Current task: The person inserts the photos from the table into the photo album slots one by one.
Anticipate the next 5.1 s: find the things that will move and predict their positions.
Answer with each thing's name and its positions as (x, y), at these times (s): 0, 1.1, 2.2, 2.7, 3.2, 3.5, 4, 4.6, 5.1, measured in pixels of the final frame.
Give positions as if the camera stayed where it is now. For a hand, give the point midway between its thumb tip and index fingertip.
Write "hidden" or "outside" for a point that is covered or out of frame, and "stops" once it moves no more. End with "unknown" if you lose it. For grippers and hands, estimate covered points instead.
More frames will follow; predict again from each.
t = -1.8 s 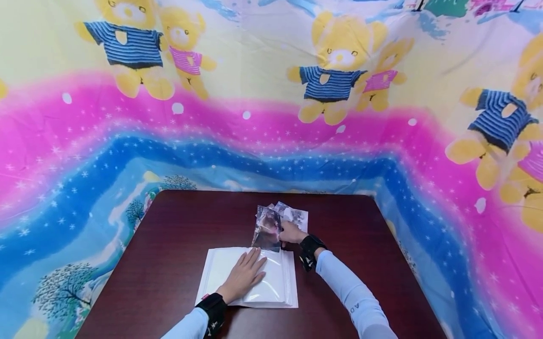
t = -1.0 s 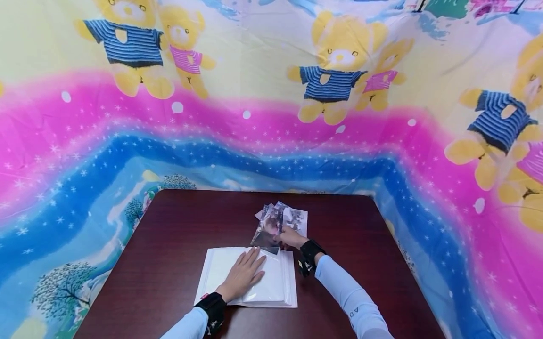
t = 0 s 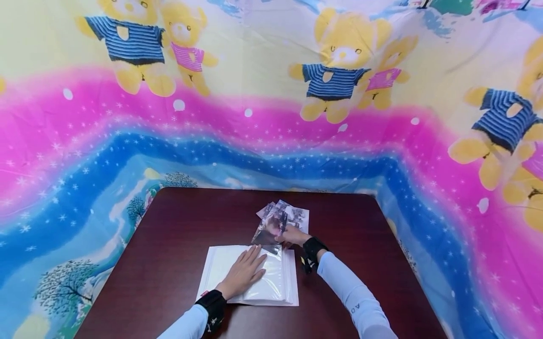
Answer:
dark portrait photo: (271, 231) (265, 243) (262, 258) hidden hidden hidden hidden hidden hidden
white photo with gray figures and pink spot: (295, 218) (295, 218) (295, 218) (295, 218) (295, 218) (295, 218) (294, 222) (296, 215) (280, 248)
left hand: (264, 263) (269, 296) (270, 266) (221, 260) (259, 269) (269, 279) (275, 292) (270, 286) (250, 249)
right hand: (277, 241) (272, 222) (268, 231) (247, 260) (273, 258) (296, 239) (305, 237) (307, 226) (295, 236)

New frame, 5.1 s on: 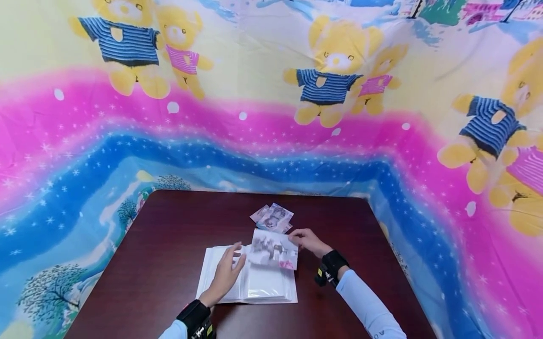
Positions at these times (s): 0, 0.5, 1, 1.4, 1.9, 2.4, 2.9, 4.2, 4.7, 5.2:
white photo with gray figures and pink spot: (274, 250) (270, 284) (265, 262) (262, 250) (269, 221) (267, 221) (263, 225) stops
left hand: (244, 251) (256, 268) (250, 261) (249, 257) (253, 268) (262, 273) stops
right hand: (289, 238) (275, 261) (276, 250) (273, 248) (280, 230) (272, 231) (270, 234) (272, 233) (276, 233) (275, 223)

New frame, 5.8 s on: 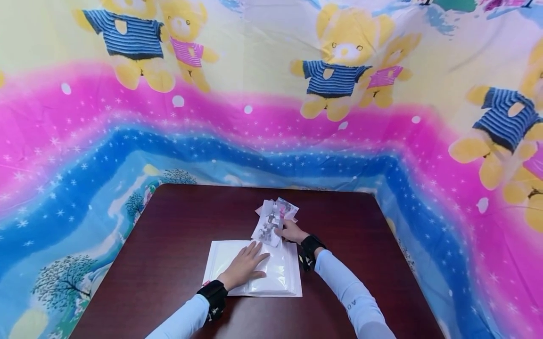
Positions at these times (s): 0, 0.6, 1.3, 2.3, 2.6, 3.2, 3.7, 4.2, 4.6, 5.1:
left hand: (268, 265) (267, 265) (266, 264) (269, 262) (268, 262) (267, 261) (267, 261) (268, 241) (262, 240) (262, 240)

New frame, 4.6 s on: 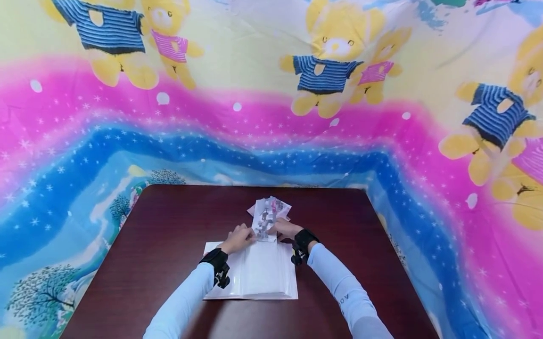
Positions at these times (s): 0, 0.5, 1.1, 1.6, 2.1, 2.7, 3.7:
left hand: (255, 241) (254, 241) (253, 242) (247, 241) (256, 241) (267, 287) (278, 256)
right hand: (267, 235) (268, 234) (270, 233) (271, 230) (269, 226) (273, 214) (273, 227)

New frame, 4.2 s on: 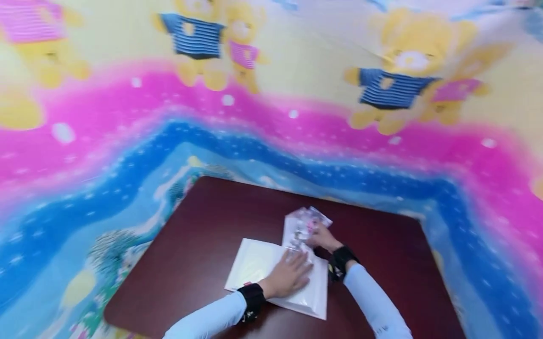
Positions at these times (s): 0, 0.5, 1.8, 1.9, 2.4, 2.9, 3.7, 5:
white photo with gray figures and pink spot: (298, 235) (295, 251) hidden hidden hidden hidden hidden hidden
pink and blue pet photo: (320, 218) (320, 218) (320, 218) (320, 218) (320, 218) (311, 225) (309, 221) (319, 226)
left hand: (310, 273) (311, 299) (264, 270) (257, 269) (280, 278) (295, 298) (296, 298) (296, 291)
right hand: (309, 229) (304, 235) (315, 239) (315, 240) (317, 246) (314, 245) (315, 240) (329, 236)

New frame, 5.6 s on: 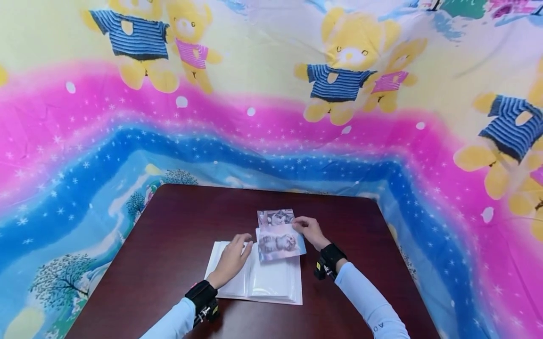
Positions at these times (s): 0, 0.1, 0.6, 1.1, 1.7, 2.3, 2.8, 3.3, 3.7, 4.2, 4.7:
pink and blue pet photo: (280, 244) (280, 253) (272, 261) (272, 232) (274, 218) (274, 220) (277, 220) (278, 225) (273, 230) (271, 230) (269, 251)
left hand: (253, 241) (253, 241) (258, 256) (256, 239) (273, 267) (271, 268) (272, 268) (272, 268) (272, 269) (273, 292) (271, 291)
right hand: (293, 224) (288, 230) (278, 237) (279, 237) (281, 225) (280, 229) (283, 229) (285, 233) (281, 234) (279, 215) (274, 231)

